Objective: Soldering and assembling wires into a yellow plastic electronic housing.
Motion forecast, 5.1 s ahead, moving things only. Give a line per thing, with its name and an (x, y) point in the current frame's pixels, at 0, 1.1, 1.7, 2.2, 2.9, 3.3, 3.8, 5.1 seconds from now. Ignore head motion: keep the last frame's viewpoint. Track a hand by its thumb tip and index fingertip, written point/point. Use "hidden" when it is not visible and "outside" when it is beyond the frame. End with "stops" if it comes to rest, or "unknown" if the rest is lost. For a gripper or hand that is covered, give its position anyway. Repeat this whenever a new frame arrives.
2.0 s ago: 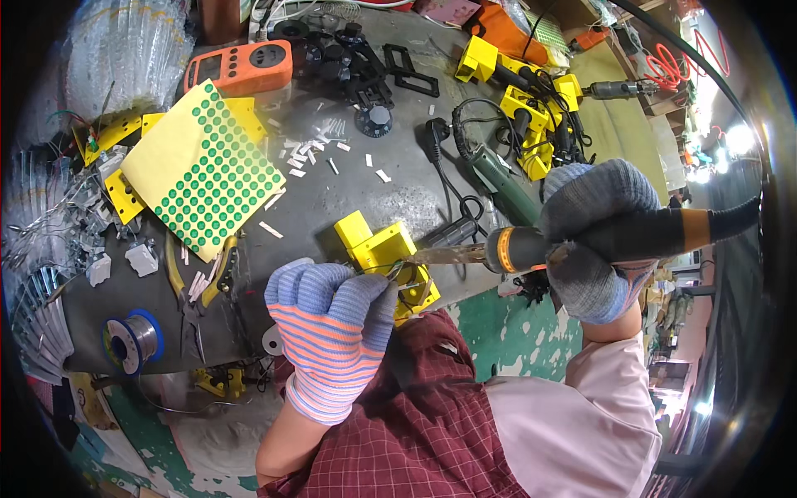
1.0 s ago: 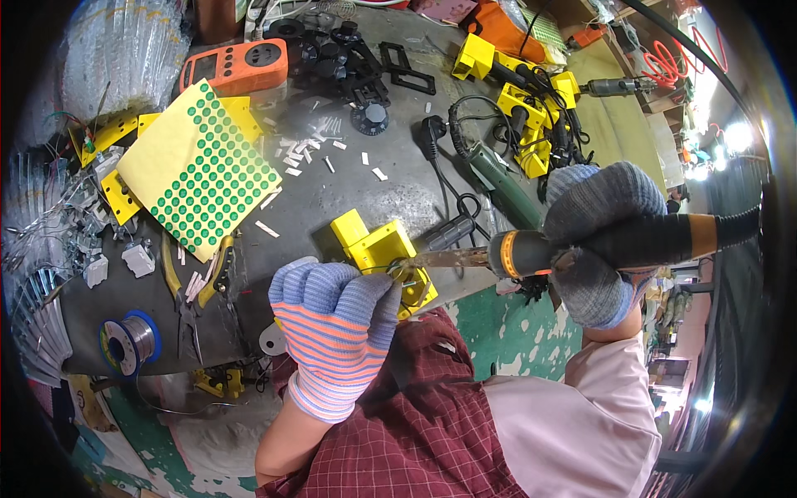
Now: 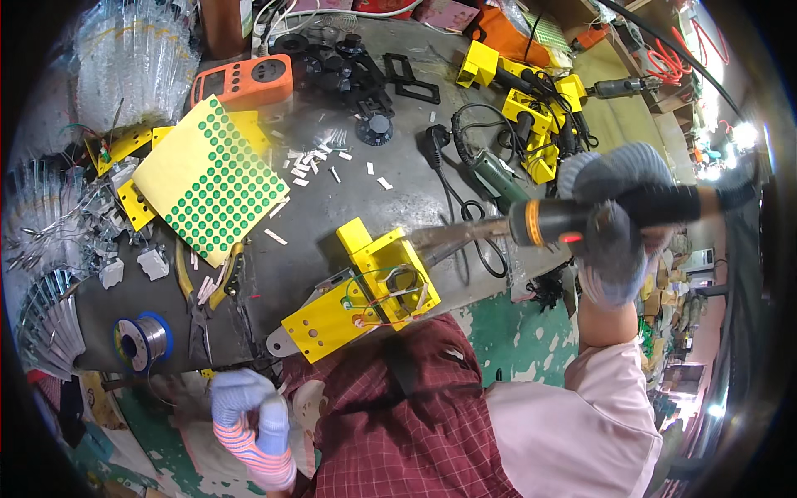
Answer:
black and orange soldering iron: (573, 219) (396, 68) stops
left hand: (287, 399)/(264, 393) (260, 333)/(255, 313) (397, 298)/(401, 281) (397, 290)/(392, 280) (393, 296)/(391, 289) (387, 292)/(385, 287) (391, 294)/(389, 285) (380, 284)/(382, 269)
right hand: (575, 221)/(592, 179) (437, 102)/(435, 73) (411, 318)/(414, 292) (437, 309)/(441, 286) (411, 297)/(418, 276) (419, 301)/(419, 279) (427, 302)/(428, 287) (416, 291)/(417, 285)

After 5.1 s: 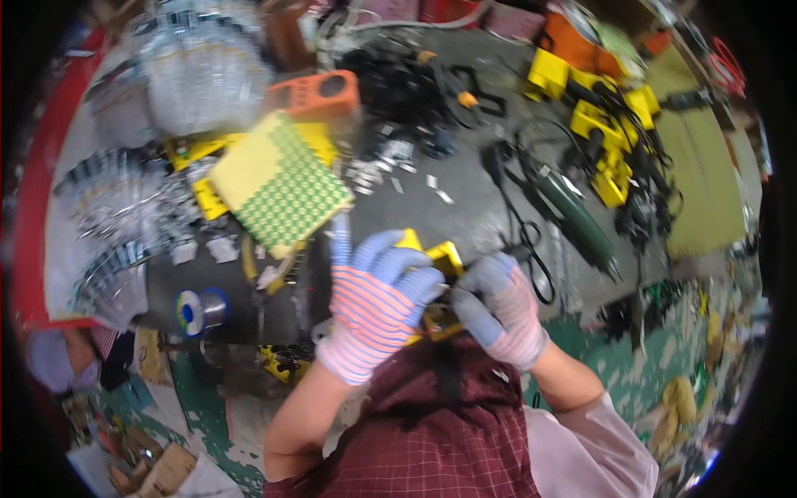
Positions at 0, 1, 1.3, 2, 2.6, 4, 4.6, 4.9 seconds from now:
yellow housing with black handle: (438, 280) (444, 295) (444, 295) (444, 295) (444, 295) (434, 282) stops
yellow cover plate with indicator lights: (384, 324) (384, 324) (384, 324) (392, 325) (377, 309) (360, 299) (357, 272) (358, 275)
small metal thermostat with wire lead: (223, 249) (214, 246) hidden hidden hidden hidden (550, 312) (549, 315)
left hand: (429, 292)/(432, 277) (400, 333)/(408, 285) (396, 344)/(404, 307) (367, 329)/(371, 323) (379, 352)/(343, 320) (342, 329)/(342, 287) (345, 302)/(340, 276) (347, 301)/(344, 279)
right hand: (460, 303)/(462, 297) (242, 259)/(229, 241) (235, 249)/(216, 222) (510, 381)/(491, 339) (569, 358)/(559, 343) (519, 308)/(498, 299) (499, 288)/(482, 286) (501, 287)/(486, 287)

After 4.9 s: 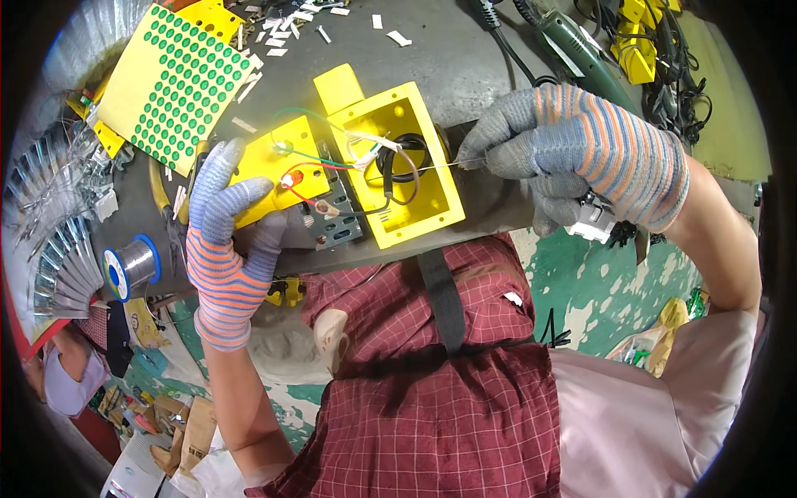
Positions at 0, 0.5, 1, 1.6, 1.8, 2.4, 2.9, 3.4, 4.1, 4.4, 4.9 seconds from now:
yellow housing with black handle: (397, 164) (397, 164) (397, 164) (397, 164) (397, 164) (404, 157) (393, 140) (394, 157) (418, 139) (416, 144) (418, 133)
yellow cover plate with indicator lights: (276, 171) (279, 168) (277, 167) (277, 167) (280, 166) (287, 161) (261, 170) (261, 170) (300, 85) (291, 91) (325, 41)
small metal thermostat with wire lead: (590, 222) hidden hidden hidden hidden hidden hidden (497, 229) (488, 136) (484, 138) (454, 163)
left hand: (276, 211)/(259, 182) (275, 210)/(262, 179) (274, 208)/(263, 178) (275, 205)/(267, 176) (280, 206)/(267, 176) (285, 204)/(275, 175) (429, 243)/(402, 203) (420, 238)/(408, 215) (447, 229)/(414, 198) (448, 228)/(406, 203) (446, 255)/(418, 213)
right hand: (506, 166)/(479, 168) (509, 178)/(452, 142) (494, 185)/(432, 151) (458, 194)/(411, 168) (475, 201)/(447, 175) (434, 212)/(399, 202) (431, 231)/(442, 202) (493, 277)/(509, 215) (504, 186)/(464, 119) (501, 184)/(474, 114) (480, 189)/(452, 140)

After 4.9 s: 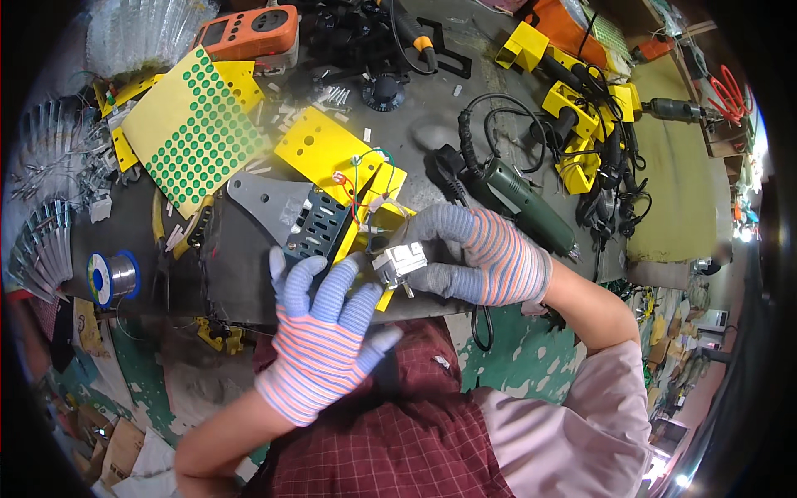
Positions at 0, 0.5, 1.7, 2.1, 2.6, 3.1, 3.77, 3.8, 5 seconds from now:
yellow cover plate with indicator lights: (326, 152) (364, 149) stops
small metal thermostat with wire lead: (400, 264) (380, 283) (374, 279) (387, 281) stops
left hand: (385, 328)/(368, 294) (356, 311)/(354, 279) (359, 307)/(351, 264) (343, 313)/(333, 282) (357, 263)/(366, 239) (361, 230)/(370, 212) (355, 256)/(358, 237) (355, 256)/(358, 238) (347, 253)/(360, 246)
right hand: (415, 285)/(401, 247) (400, 296)/(377, 261) (392, 301)/(386, 255) (427, 269)/(427, 244) (416, 261)/(403, 231) (403, 265)/(400, 241) (404, 194)/(403, 166) (409, 181)/(414, 154) (323, 125)/(323, 109)

